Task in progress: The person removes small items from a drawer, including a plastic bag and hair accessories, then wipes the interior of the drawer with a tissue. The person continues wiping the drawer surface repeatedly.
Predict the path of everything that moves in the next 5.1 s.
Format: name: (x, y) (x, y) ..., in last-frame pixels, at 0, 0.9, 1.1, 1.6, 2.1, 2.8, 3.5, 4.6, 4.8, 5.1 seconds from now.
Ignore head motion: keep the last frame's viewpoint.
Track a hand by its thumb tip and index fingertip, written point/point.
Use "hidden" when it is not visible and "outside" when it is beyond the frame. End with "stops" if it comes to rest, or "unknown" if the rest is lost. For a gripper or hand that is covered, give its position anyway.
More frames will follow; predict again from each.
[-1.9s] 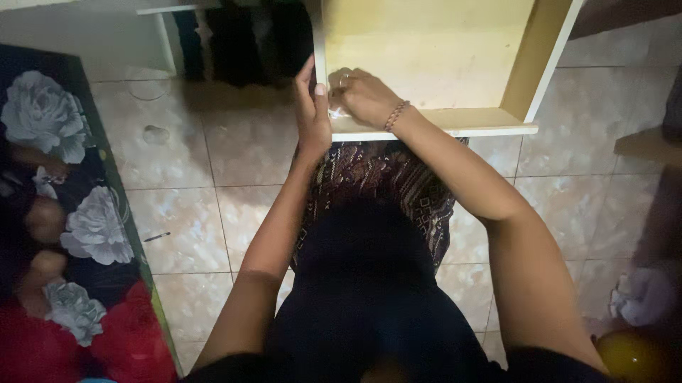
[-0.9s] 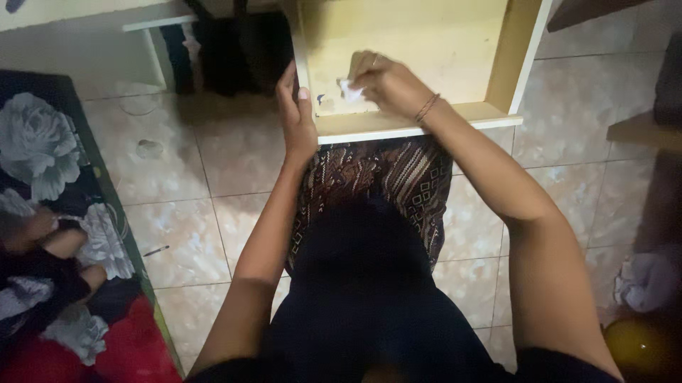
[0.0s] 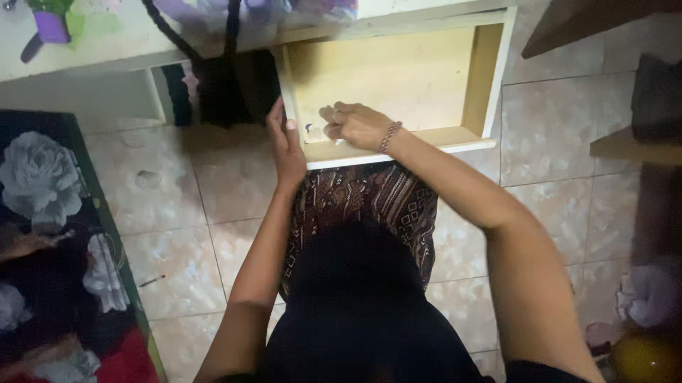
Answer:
crumpled white tissue: (338, 138) (407, 82) (444, 51) (322, 67) (315, 134) (330, 100) (310, 121) (337, 137) (372, 111) (369, 120)
right hand: (331, 133)/(329, 128) (410, 86)/(407, 73) (449, 50)/(458, 33) (328, 80)/(328, 53) (325, 134)/(304, 123) (327, 122)/(325, 116) (319, 112)/(307, 96) (336, 129)/(337, 123) (377, 106)/(373, 109) (376, 112)/(375, 116)

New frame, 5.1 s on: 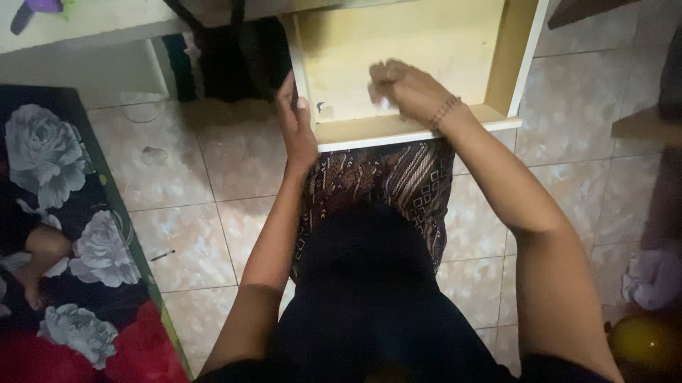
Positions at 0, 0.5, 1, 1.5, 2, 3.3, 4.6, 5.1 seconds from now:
crumpled white tissue: (383, 102) (419, 105) (451, 108) (408, 114) (408, 116) (323, 99) (324, 63) (408, 55)
right hand: (390, 94)/(388, 98) (479, 20)/outside (448, 111)/(457, 100) (406, 118)/(423, 112) (404, 114)/(417, 99) (322, 99)/(318, 88) (328, 69)/(323, 52) (411, 61)/(414, 40)

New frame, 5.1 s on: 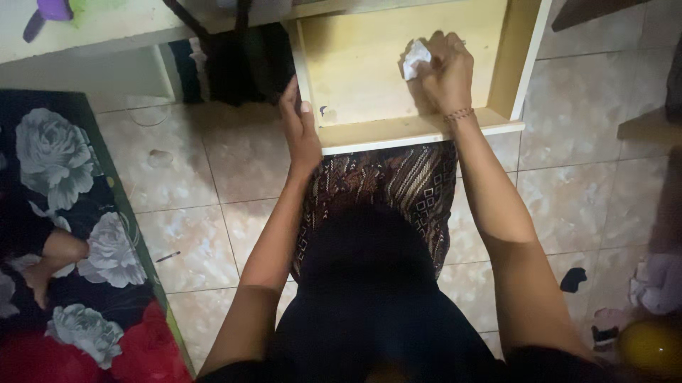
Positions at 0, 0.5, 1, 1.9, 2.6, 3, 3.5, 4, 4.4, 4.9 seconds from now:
crumpled white tissue: (416, 60) (353, 47) (425, 35) (410, 51) (330, 122) (447, 53) (454, 51) (502, 18) (377, 31) (330, 89)
right hand: (418, 65)/(422, 45) (357, 51)/(360, 34) (428, 44)/(433, 31) (409, 59)/(410, 42) (339, 114)/(343, 107) (435, 63)/(440, 53) (461, 51)/(452, 46) (504, 21)/(503, 21) (382, 39)/(381, 33) (337, 97)/(329, 87)

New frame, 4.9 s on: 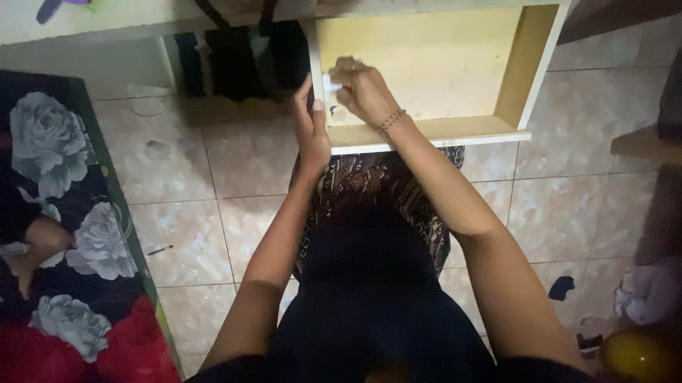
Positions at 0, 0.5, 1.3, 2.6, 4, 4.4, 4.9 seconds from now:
crumpled white tissue: (332, 84) (369, 121) (339, 117) (335, 114) (350, 54) (409, 33) (401, 84)
left hand: (317, 101)/(311, 79) (317, 99)/(309, 74) (314, 98)/(306, 75) (313, 93)/(304, 71) (320, 62)/(293, 41) (308, 69)/(289, 44) (312, 68)/(292, 41)
right hand: (339, 92)/(332, 82) (374, 108)/(368, 108) (359, 114)/(353, 117) (352, 107)/(338, 107) (350, 59)/(347, 53) (401, 47)/(401, 38) (404, 84)/(406, 70)

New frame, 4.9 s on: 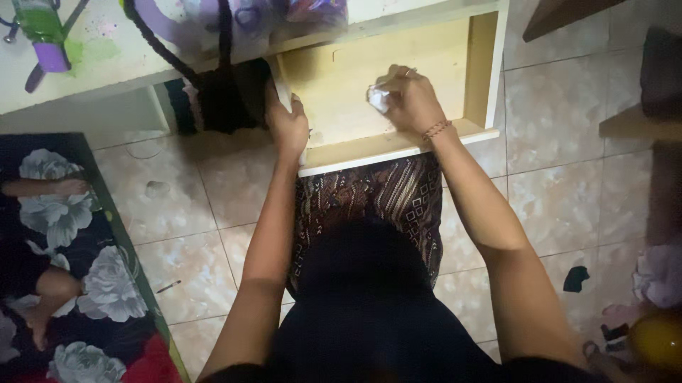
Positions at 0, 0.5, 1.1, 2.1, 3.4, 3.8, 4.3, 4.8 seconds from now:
crumpled white tissue: (378, 98) (357, 115) hidden (371, 125) (360, 127) (383, 93) (372, 97) (378, 100)
left hand: (294, 96)/(271, 75) (292, 98)/(273, 76) (292, 96)/(268, 80) (293, 98)/(274, 76) (294, 100)/(272, 76) (306, 112)/(272, 89) (358, 99)/(361, 80) (377, 106)/(376, 87)
right hand: (381, 98)/(381, 84) (368, 112)/(356, 104) (434, 99)/(439, 102) (371, 130)/(384, 119) (364, 124)/(358, 116) (377, 96)/(372, 80) (372, 99)/(369, 86) (391, 100)/(392, 92)

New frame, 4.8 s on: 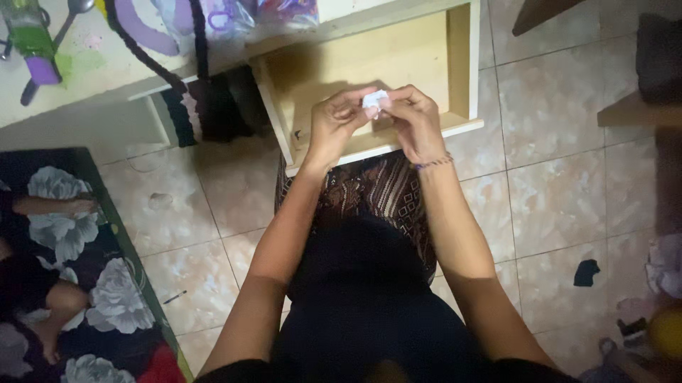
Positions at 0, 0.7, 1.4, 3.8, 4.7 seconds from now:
crumpled white tissue: (375, 103) (437, 81) outside hidden hidden
white tissue sheet: hidden hidden hidden outside (353, 83)
left hand: (375, 109)/(373, 91) (425, 89)/(420, 82) outside outside (315, 87)/(333, 81)
right hand: (388, 103)/(389, 95) (441, 85)/(443, 68) outside outside (391, 92)/(380, 66)

